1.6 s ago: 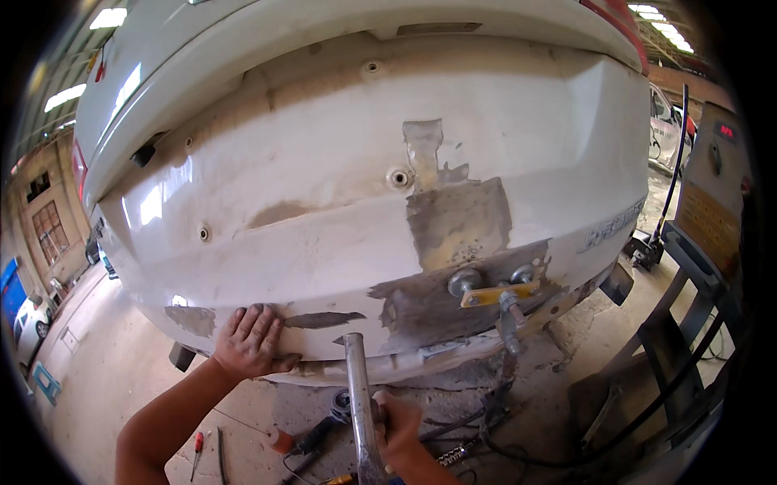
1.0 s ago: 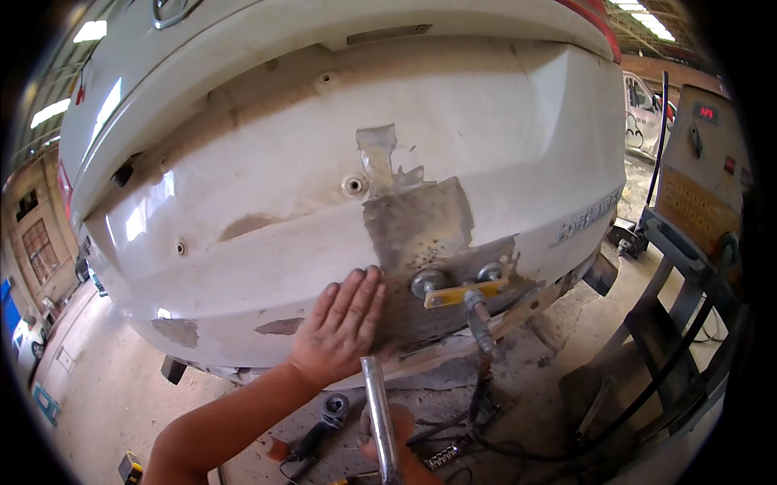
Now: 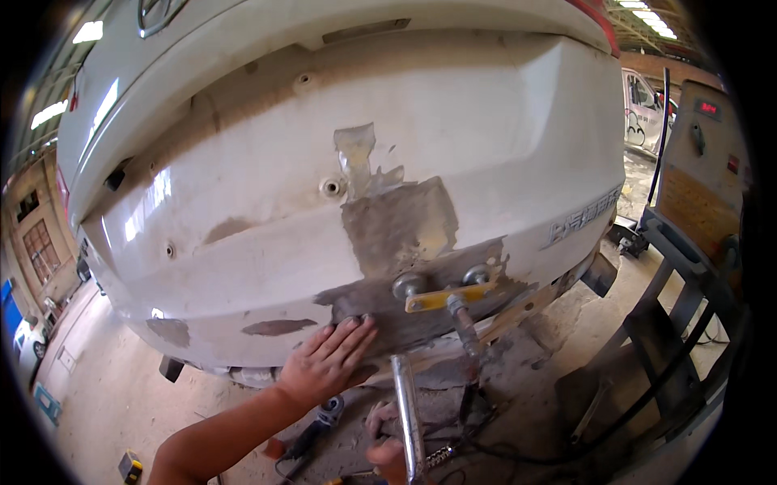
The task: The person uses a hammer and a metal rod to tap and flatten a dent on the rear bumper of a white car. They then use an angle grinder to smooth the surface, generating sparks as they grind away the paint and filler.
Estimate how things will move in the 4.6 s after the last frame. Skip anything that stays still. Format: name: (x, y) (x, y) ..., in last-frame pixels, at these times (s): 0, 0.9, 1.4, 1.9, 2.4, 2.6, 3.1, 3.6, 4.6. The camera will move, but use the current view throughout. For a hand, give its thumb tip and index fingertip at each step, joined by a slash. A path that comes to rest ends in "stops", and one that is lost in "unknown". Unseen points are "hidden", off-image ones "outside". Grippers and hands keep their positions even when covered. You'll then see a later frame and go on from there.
steel body hammer with dark handle: (409, 427) (416, 430) (414, 429) (433, 428) (419, 428) (421, 429) (420, 429) (418, 420) (446, 411)
left hand: (370, 371)/(370, 328) (365, 338)/(355, 348) (363, 340)/(356, 349) (365, 340)/(357, 353) (362, 340)/(355, 349) (363, 341)/(356, 349) (366, 339)/(359, 353) (354, 342)/(350, 341) (542, 250)/(545, 164)
right hand: (378, 434)/(381, 419) (386, 435)/(385, 426) (389, 434)/(385, 424) (406, 444)/(395, 427) (395, 436)/(392, 421) (401, 437)/(391, 424) (398, 440)/(392, 425) (420, 427)/(391, 426) (443, 437)/(411, 429)

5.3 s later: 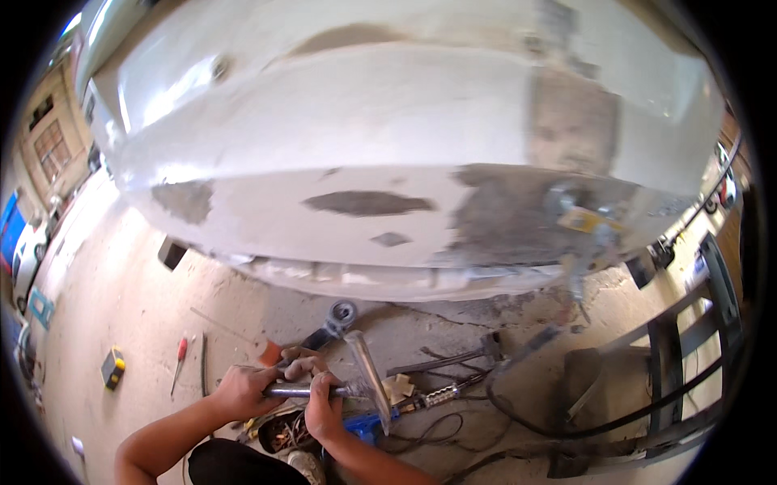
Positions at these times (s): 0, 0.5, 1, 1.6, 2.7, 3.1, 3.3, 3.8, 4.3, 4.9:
steel body hammer with dark handle: (338, 388) (212, 390) (231, 376) stops
yellow magnetic ground clamp with cable: (586, 222) (586, 222) (586, 222) (586, 222) (593, 224) (590, 238) (581, 233) (586, 226) (558, 239) (440, 310)
left hand: (286, 405)/(282, 378) (225, 423)/(221, 434) (230, 406)/(223, 407) (308, 370)/(303, 353) (549, 232)/(592, 202) (573, 240)/(579, 211) (569, 247)/(575, 215) (559, 246)/(559, 222) (526, 261)/(525, 239) (373, 324)/(391, 302)
right hand: (315, 372)/(292, 375) (280, 419)/(292, 406) (319, 357)/(340, 341) (353, 361)/(373, 341) (525, 338)/(513, 342) (543, 331)/(534, 326) (546, 328)/(539, 320) (561, 336)/(553, 335) (528, 360)/(511, 371) (422, 378)/(420, 374)

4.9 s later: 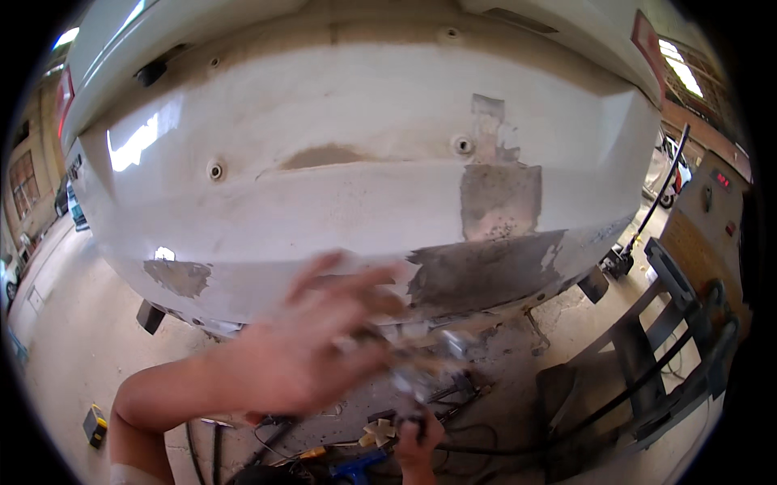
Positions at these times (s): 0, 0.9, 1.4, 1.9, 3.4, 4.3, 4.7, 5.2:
yellow magnetic ground clamp with cable: (419, 358) (312, 295) (314, 285) (316, 281) (306, 285) (308, 286) (315, 287) (315, 287)
left hand: (369, 373)/(382, 356) (282, 304)/(285, 286) (279, 295)/(291, 271) (280, 293)/(305, 262) (278, 299)/(278, 270) (276, 303)/(278, 271) (257, 358)/(237, 333) (300, 414)/(281, 396)
right hand: (407, 415)/(403, 413) (362, 384)/(364, 391) (365, 380)/(370, 382) (357, 383)/(374, 371) (383, 391)/(387, 384) (392, 382)/(400, 377) (409, 397)/(416, 384) (366, 443)/(370, 440)

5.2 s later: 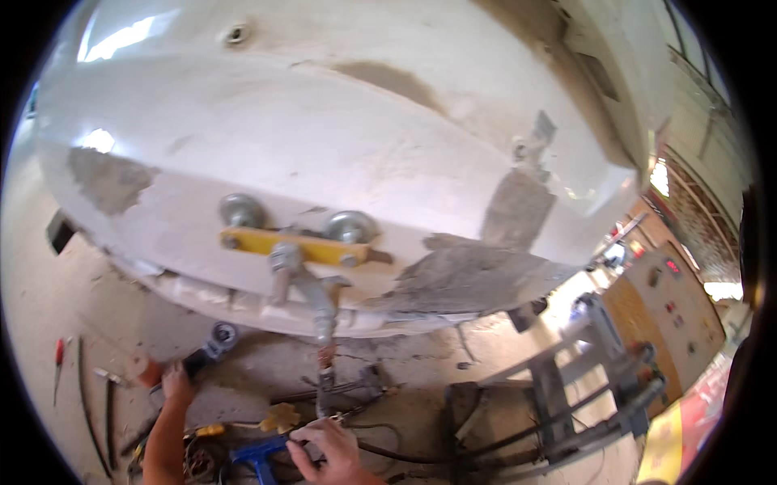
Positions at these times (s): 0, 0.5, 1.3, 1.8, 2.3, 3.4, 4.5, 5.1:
angle grinder: (203, 355) (213, 357) (127, 411) (160, 424) (531, 385) (605, 342) (577, 312) (559, 307)
left hand: (198, 381)/(180, 357) (199, 384)/(184, 364) outside/(154, 471) outside outside (384, 447)/(365, 444) (528, 423)/(572, 394) (507, 407)/(544, 395)
right hand: (297, 442)/(304, 439) (436, 367)/(469, 340) (425, 335)/(467, 295) (407, 345)/(448, 294) outside (643, 348)/(624, 322) (593, 335)/(582, 318) (562, 334)/(561, 323)

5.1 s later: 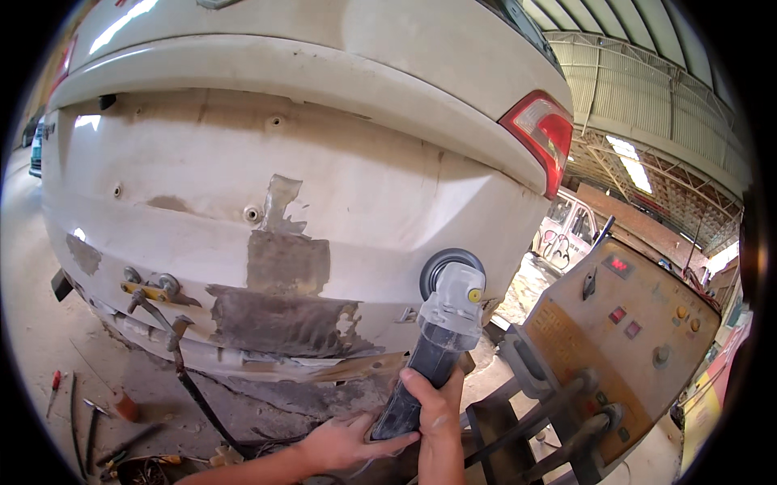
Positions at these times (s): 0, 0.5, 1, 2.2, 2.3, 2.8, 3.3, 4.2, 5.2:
angle grinder: (437, 342) (432, 331) (427, 331) (428, 337) (422, 332) (431, 328) (428, 335) (429, 337) (289, 392)
left hand: (379, 447)/(414, 436) (394, 442)/(377, 399) (389, 439)/(371, 397) (391, 442)/(372, 400) (390, 441)/(370, 398) (387, 437)/(368, 392) (391, 442)/(369, 398) (385, 439)/(368, 397) outside/(305, 481)
right hand: (405, 369)/(417, 359) (399, 352)/(411, 343) (388, 356)/(399, 348) (389, 359)/(402, 351) (387, 356)/(400, 348) (391, 350)/(404, 341) (389, 358)/(402, 352) (394, 356)/(407, 347) (257, 436)/(269, 411)

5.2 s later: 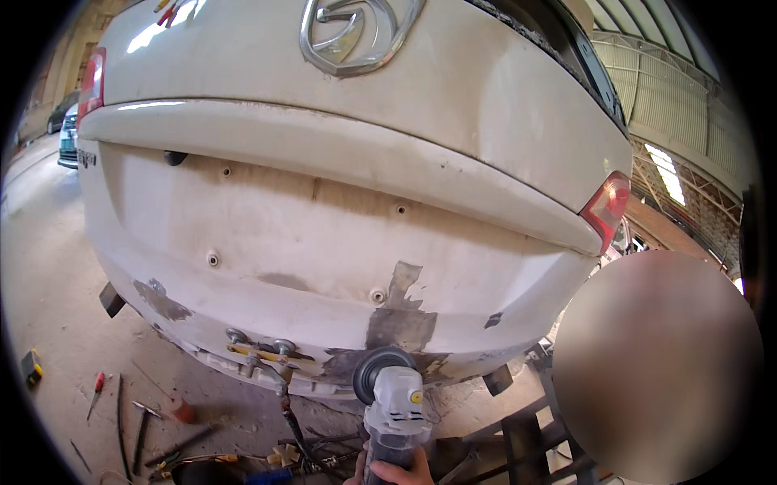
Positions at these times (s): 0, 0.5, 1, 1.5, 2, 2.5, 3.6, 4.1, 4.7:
angle grinder: (395, 424) (390, 402) (376, 408) (376, 398) (365, 410) (353, 405) (310, 389) (296, 397) (273, 390)
left hand: outside (379, 467)/(386, 465) (380, 461)/(383, 460) (379, 463)/(387, 463) (369, 468)/(379, 471) (361, 471)/(373, 469) (328, 471)/(347, 471) (317, 472)/(339, 467) (296, 461)/(322, 458)
right hand: (376, 462)/(377, 439) (366, 427)/(369, 420) (361, 433)/(359, 431) (360, 429)/(356, 426) (348, 433)/(347, 432) (338, 434)/(335, 431) (295, 429)/(297, 429) (283, 427)/(288, 425) (259, 418)/(266, 420)

